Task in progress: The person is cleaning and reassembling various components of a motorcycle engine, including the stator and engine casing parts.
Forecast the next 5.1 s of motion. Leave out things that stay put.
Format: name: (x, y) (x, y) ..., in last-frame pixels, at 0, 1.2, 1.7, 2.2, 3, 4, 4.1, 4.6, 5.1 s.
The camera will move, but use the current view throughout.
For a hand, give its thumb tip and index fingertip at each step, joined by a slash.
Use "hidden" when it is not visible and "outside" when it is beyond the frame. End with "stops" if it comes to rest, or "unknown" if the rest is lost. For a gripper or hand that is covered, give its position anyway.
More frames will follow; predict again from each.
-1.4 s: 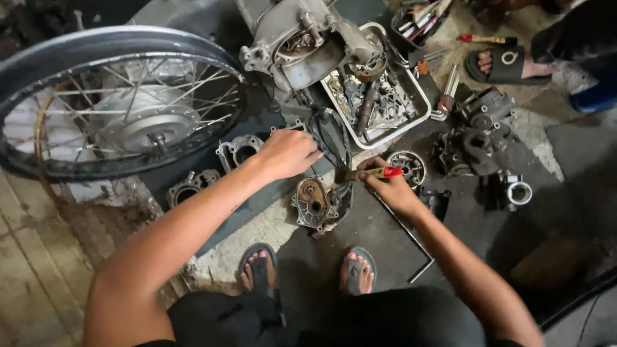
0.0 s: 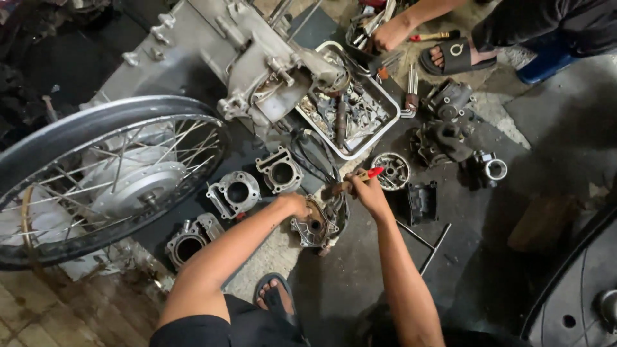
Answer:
red-tipped paintbrush: (355, 181) (356, 180) (363, 194) (339, 207) (351, 199) (376, 190) stops
left hand: (313, 211)/(299, 209) (316, 215)/(304, 209) (295, 202)/(287, 204) (311, 224)/(304, 214) (303, 228)/(299, 207) (322, 222)/(317, 212) (321, 222)/(316, 212) (316, 219)/(315, 209) (319, 214)/(318, 208)
right hand: (347, 175)/(348, 180) (344, 181)/(342, 182) (355, 188)/(354, 187) (328, 208)/(331, 204) (343, 191)/(347, 198) (368, 209)/(374, 180) (374, 210)/(376, 182) (389, 199)/(388, 191) (447, 134)/(445, 126)

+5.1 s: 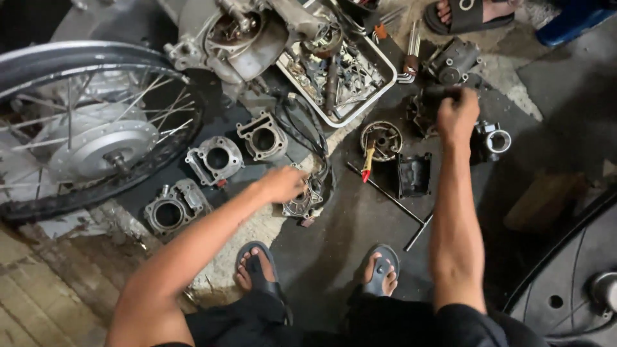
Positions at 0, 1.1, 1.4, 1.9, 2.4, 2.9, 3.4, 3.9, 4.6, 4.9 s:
dark grey rag: (442, 100) (374, 258) (384, 266) (391, 253) (463, 260) (407, 190) (388, 230) (370, 242) (370, 293) (367, 262)
left hand: (304, 190)/(305, 183) (353, 177)/(336, 175) (347, 150)/(345, 93) (404, 277)/(398, 142) (300, 175)/(369, 106) (329, 195)/(370, 120) (332, 175)/(366, 102) (368, 195)/(362, 96) (376, 235)/(370, 127) (378, 228)/(374, 121)
right hand: (450, 102)/(448, 92) (380, 186)/(387, 198) (401, 182)/(380, 181) (412, 159)/(444, 132) (502, 162)/(488, 140) (432, 124)/(440, 104) (390, 129)/(403, 100) (378, 130)/(375, 110) (393, 158)/(367, 138) (380, 154)/(364, 131)

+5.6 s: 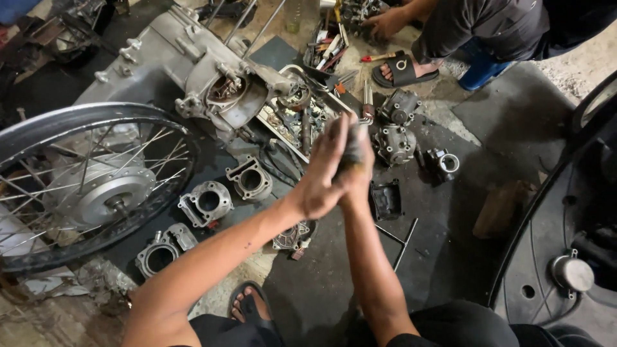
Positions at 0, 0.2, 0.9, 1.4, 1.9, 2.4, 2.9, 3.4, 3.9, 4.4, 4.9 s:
dark grey rag: (351, 148) (346, 142) (354, 137) (383, 142) (398, 138) (352, 143) (360, 144) (352, 141) (383, 148) (367, 135) (377, 127)
left hand: (356, 181)/(350, 112) (366, 157)/(344, 97) (399, 213)/(391, 132) (425, 225)/(434, 150) (406, 231)/(430, 183) (403, 215)/(419, 163) (405, 230)/(419, 175) (409, 232)/(424, 174) (339, 143)/(329, 76) (380, 199)/(367, 124) (393, 192)/(374, 108)
right hand: (377, 126)/(359, 119) (377, 125)/(361, 118) (390, 172)/(380, 162) (413, 190)/(404, 177) (414, 197)/(408, 182) (420, 204)/(416, 187) (414, 201)/(411, 182) (391, 144)/(392, 125) (384, 138)/(387, 117) (378, 115)/(361, 119) (371, 128)/(386, 116)

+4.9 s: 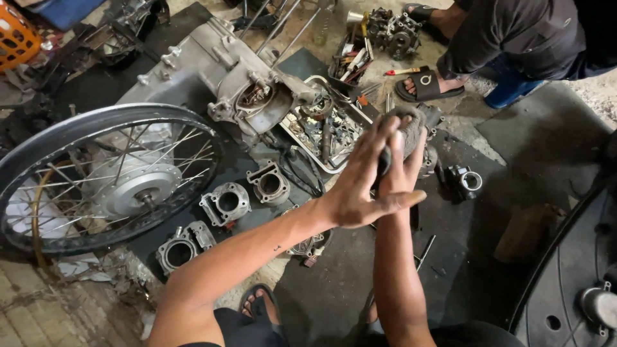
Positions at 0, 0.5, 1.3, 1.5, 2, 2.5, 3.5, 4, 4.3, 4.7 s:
dark grey rag: (403, 135) (398, 156) (385, 148) (388, 152) (390, 149) (390, 147) (383, 154) (376, 152) (388, 159) (393, 158)
left hand: (417, 200)/(402, 116) (410, 212)/(406, 136) (411, 226)/(406, 150) (405, 230)/(408, 160) (406, 228)/(404, 148) (408, 207)/(394, 123) (403, 222)/(399, 150) (409, 204)/(395, 133) (410, 205)/(405, 156) (409, 192)/(413, 148)
right hand: (396, 136)/(411, 124) (426, 126)/(395, 135) (408, 133)/(383, 135) (407, 129)/(393, 124) (413, 126)/(384, 144) (392, 143)/(376, 134) (403, 134)/(385, 140) (402, 137)/(374, 149) (408, 146)/(386, 138) (414, 136)/(387, 140)

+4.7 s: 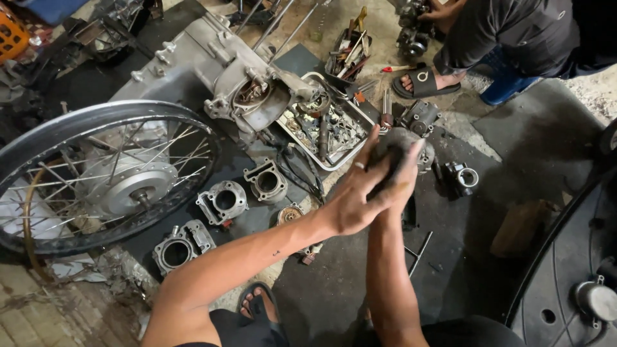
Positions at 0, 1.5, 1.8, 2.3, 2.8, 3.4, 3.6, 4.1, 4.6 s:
dark grey rag: (391, 158) (355, 157) (353, 161) (368, 159) (362, 160) (365, 167) (363, 166) (359, 166) (360, 160)
left hand: (407, 192)/(411, 149) (358, 152)/(359, 127) (352, 153)/(371, 139) (367, 163)/(375, 151) (366, 162)/(374, 135) (367, 162)/(373, 149) (367, 165)/(375, 148) (369, 161)/(374, 139) (370, 148)/(379, 135)
right hand: (411, 137)/(385, 141) (351, 147)/(345, 152) (355, 148)/(346, 161) (373, 140)/(361, 155) (367, 142)/(361, 167) (376, 148)/(360, 171) (369, 149)/(354, 166) (355, 155)/(348, 163) (354, 151)/(352, 156)

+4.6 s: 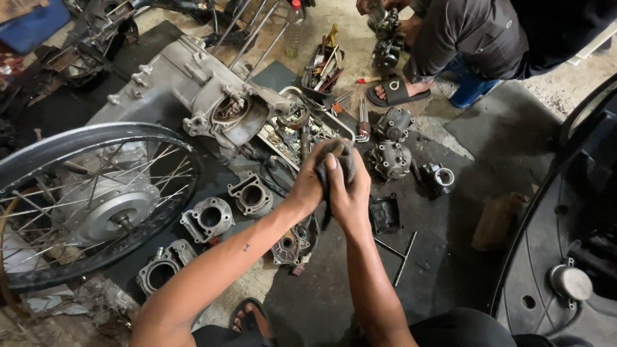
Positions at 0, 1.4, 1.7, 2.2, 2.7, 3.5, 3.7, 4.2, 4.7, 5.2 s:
dark grey rag: (335, 166) (330, 171) (333, 171) (331, 171) (330, 168) (331, 167) (333, 171) (327, 171) (331, 182) (334, 147)
left hand: (344, 154)/(351, 141) (336, 162)/(341, 146) (328, 154)/(343, 153) (340, 159)/(337, 143) (344, 163)/(342, 143) (350, 161)/(347, 147) (342, 162)/(345, 153) (324, 152)/(343, 167) (332, 166)/(346, 155) (345, 176)/(347, 143)
right hand: (327, 158)/(326, 163) (329, 154)/(328, 171) (325, 158)/(326, 171) (331, 159)/(326, 171) (323, 164)/(319, 167) (331, 163)/(324, 174) (335, 161)/(324, 173) (320, 164)/(314, 165) (349, 157)/(324, 175) (323, 159)/(323, 133)

